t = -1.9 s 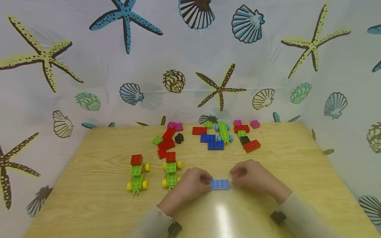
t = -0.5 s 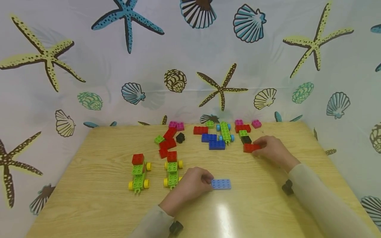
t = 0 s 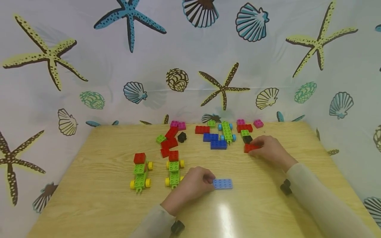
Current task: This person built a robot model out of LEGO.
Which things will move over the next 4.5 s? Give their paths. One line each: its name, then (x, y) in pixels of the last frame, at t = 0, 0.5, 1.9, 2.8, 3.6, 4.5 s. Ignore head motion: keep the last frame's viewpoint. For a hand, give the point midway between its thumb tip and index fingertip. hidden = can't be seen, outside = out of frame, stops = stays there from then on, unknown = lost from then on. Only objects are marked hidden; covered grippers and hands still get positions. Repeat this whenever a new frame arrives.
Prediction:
long red LEGO brick: (252, 147) (247, 156) (232, 180) stops
left hand: (203, 177) (203, 177) (203, 176) (203, 177) (203, 177) (191, 160)
right hand: (234, 145) (228, 153) (214, 175) (211, 175) stops

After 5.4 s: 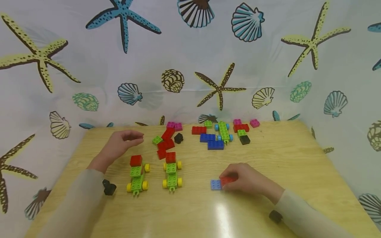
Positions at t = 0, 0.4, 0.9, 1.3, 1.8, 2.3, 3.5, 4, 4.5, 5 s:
long red LEGO brick: (166, 145) (166, 145) (166, 145) (168, 146) (168, 146) (166, 144) (206, 178) (213, 185) stops
left hand: (139, 135) (145, 137) (153, 140) (157, 143) (156, 143) (155, 141) (189, 172) (197, 178) stops

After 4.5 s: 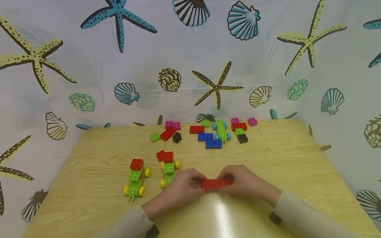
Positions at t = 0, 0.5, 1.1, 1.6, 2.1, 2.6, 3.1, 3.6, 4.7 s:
light blue flat LEGO plate: hidden hidden hidden hidden hidden hidden hidden (203, 187) (152, 159)
long red LEGO brick: (227, 183) (226, 183) (226, 183) (229, 182) (228, 184) (228, 183) (227, 185) (213, 179) (162, 151)
long red LEGO brick: (211, 184) (209, 185) (209, 185) (208, 185) (207, 186) (208, 186) (206, 187) (192, 181) (140, 152)
left hand: (195, 179) (195, 179) (197, 180) (194, 178) (195, 180) (194, 180) (189, 183) (175, 176) (128, 149)
right hand: (206, 180) (207, 181) (207, 180) (215, 177) (214, 178) (214, 178) (216, 180) (205, 173) (159, 148)

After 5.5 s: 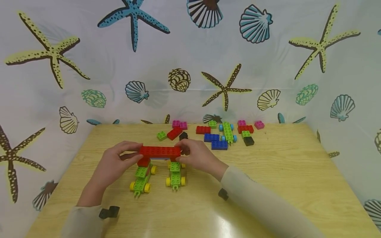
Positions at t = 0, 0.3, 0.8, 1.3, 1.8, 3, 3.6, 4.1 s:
light blue flat LEGO plate: (160, 159) (161, 161) (162, 164) (159, 165) (158, 164) (166, 167) (164, 165) (164, 163)
long red LEGO brick: (170, 151) (172, 154) (172, 157) (169, 158) (169, 157) (176, 160) (174, 158) (174, 157)
long red LEGO brick: (150, 151) (151, 154) (151, 157) (149, 157) (149, 156) (156, 160) (154, 157) (154, 156)
green LEGO car with yellow wheels and red top: (175, 172) (176, 174) (176, 177) (173, 178) (173, 179) (182, 180) (178, 178) (177, 177)
left hand: (138, 148) (139, 150) (139, 152) (137, 152) (137, 152) (144, 157) (139, 154) (139, 156)
right hand: (167, 150) (169, 152) (169, 156) (166, 156) (164, 155) (172, 156) (169, 156) (169, 155)

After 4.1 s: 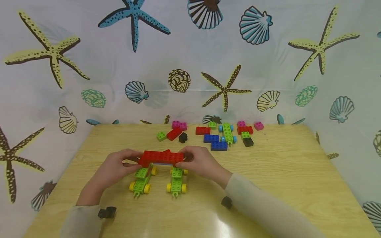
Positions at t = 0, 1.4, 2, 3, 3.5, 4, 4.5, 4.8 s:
light blue flat LEGO plate: (163, 164) (163, 165) (163, 165) (213, 158) (219, 159) stops
long red LEGO brick: (173, 157) (173, 159) (173, 159) (223, 151) (229, 153) stops
long red LEGO brick: (154, 157) (154, 157) (154, 158) (203, 152) (210, 153) stops
green LEGO car with yellow wheels and red top: (142, 178) (148, 177) (148, 177) (198, 171) (205, 171) stops
green LEGO car with yellow wheels and red top: (177, 178) (177, 179) (176, 179) (227, 171) (233, 172) stops
left hand: (139, 156) (142, 151) (142, 152) (186, 147) (193, 148) (191, 147) (164, 140) (161, 144)
right hand: (169, 155) (168, 157) (168, 158) (213, 148) (220, 149) stops

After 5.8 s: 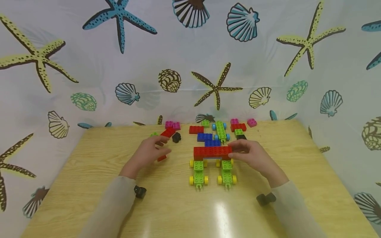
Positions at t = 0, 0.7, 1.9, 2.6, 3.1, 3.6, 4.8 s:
left hand: (162, 142) (170, 133) (172, 139) (199, 146) (198, 149) (199, 149) (202, 150)

